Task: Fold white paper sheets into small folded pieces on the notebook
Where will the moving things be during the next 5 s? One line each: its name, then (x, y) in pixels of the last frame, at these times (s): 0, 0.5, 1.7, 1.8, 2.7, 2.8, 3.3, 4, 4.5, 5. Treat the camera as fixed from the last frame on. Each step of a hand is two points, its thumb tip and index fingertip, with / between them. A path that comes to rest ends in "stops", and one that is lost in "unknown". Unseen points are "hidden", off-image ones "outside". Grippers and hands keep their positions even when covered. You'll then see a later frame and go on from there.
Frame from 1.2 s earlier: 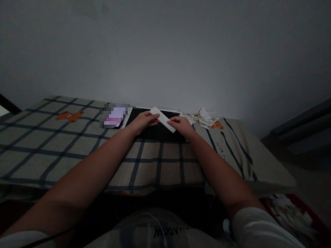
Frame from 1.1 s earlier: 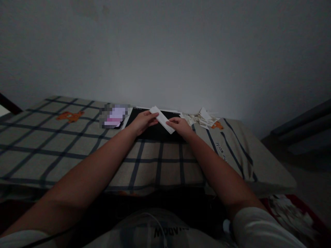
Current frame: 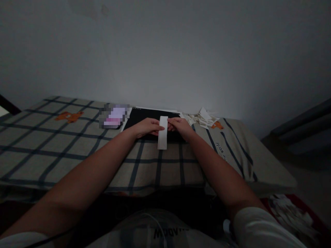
white paper sheet: (163, 133) (163, 134) (164, 135) (164, 135) (164, 130) (163, 129) (164, 127) (164, 125) (164, 124) (164, 121)
left hand: (165, 129)/(163, 129) (164, 121)/(162, 124) (161, 121)/(162, 122) (161, 121)/(162, 122) (162, 122)/(161, 124) (162, 120)/(161, 123) (163, 123)/(162, 124) stops

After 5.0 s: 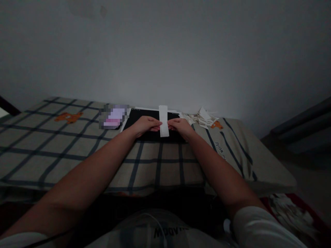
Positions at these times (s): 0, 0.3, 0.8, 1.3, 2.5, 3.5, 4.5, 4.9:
white paper sheet: (164, 121) (163, 121) (163, 119) (164, 117) (165, 112) (163, 120) (162, 126) (162, 127)

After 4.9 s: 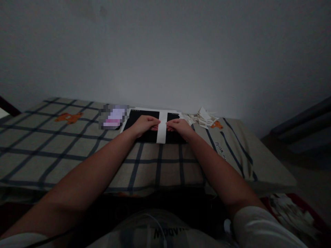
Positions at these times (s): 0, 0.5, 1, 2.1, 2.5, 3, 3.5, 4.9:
white paper sheet: (162, 127) (162, 129) (163, 131) (163, 135) (162, 134) (165, 135) (162, 128) (161, 127)

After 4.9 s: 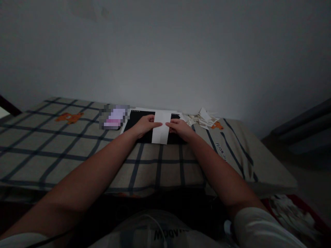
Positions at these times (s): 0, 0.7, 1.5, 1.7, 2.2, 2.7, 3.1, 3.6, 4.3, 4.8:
white paper sheet: (162, 127) (164, 120) (162, 122) (164, 121) (164, 119) (165, 119) (163, 121) (163, 125) (164, 121) (164, 122)
left hand: (162, 125)/(162, 120) (161, 123)/(158, 114) (163, 126)/(157, 123) (158, 123)/(157, 121) (159, 120)/(158, 121) (160, 120)/(159, 122) (164, 121)/(164, 123) (166, 123)/(168, 128) (167, 127)/(164, 129) (166, 128)/(165, 130)
right hand: (165, 124)/(165, 125) (168, 123)/(168, 120) (167, 123)/(166, 117) (168, 121)/(168, 115) (171, 121)/(171, 114) (168, 120)/(170, 116) (166, 123)/(168, 124) (166, 122)/(167, 124) (165, 125)/(167, 128) (170, 118)/(172, 121)

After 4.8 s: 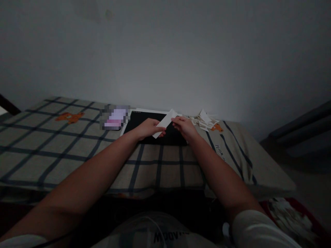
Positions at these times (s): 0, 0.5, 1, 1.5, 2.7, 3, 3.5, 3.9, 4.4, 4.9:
white paper sheet: (164, 123) (165, 131) (166, 136) (169, 140) (165, 133) (162, 129) (160, 125) (163, 122) (161, 128) (161, 129)
left hand: (167, 129)/(165, 131) (169, 127)/(164, 131) (166, 124)/(164, 125) (166, 125)/(163, 128) (164, 129)/(163, 130) (161, 126)/(160, 127) (157, 123)/(157, 124) (161, 121)/(160, 123) (165, 124)/(161, 128) (165, 127)/(161, 130)
right hand: (171, 119)/(173, 122) (169, 121)/(171, 122) (166, 125)/(167, 126) (164, 127)/(165, 129) (166, 130)/(166, 131) (169, 128)/(169, 130) (176, 121)/(177, 124) (169, 122)/(170, 125) (166, 124)/(168, 126) (171, 118)/(171, 120)

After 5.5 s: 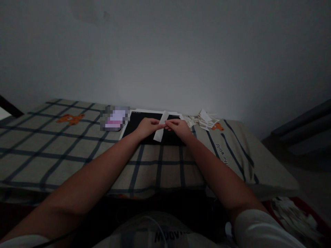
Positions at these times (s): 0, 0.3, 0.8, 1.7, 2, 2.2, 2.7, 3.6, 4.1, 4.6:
white paper sheet: (161, 126) (165, 127) (164, 126) (165, 124) (166, 123) (166, 124) (166, 122) (164, 118) (163, 118) (164, 126)
left hand: (165, 126)/(163, 126) (167, 126)/(167, 124) (164, 125)/(164, 123) (161, 122)/(163, 119) (162, 124)/(164, 118) (162, 124)/(164, 117) (161, 122)/(163, 115) (155, 118)/(151, 118) (154, 119)/(149, 119) (146, 105)/(155, 118)
right hand: (165, 122)/(165, 123) (165, 124)/(165, 124) (166, 123)/(167, 122) (170, 119)/(169, 119) (170, 119)/(167, 118) (169, 120)/(165, 119) (169, 122)/(167, 121) (175, 118)/(178, 120) (174, 119)/(177, 121) (174, 121)/(175, 119)

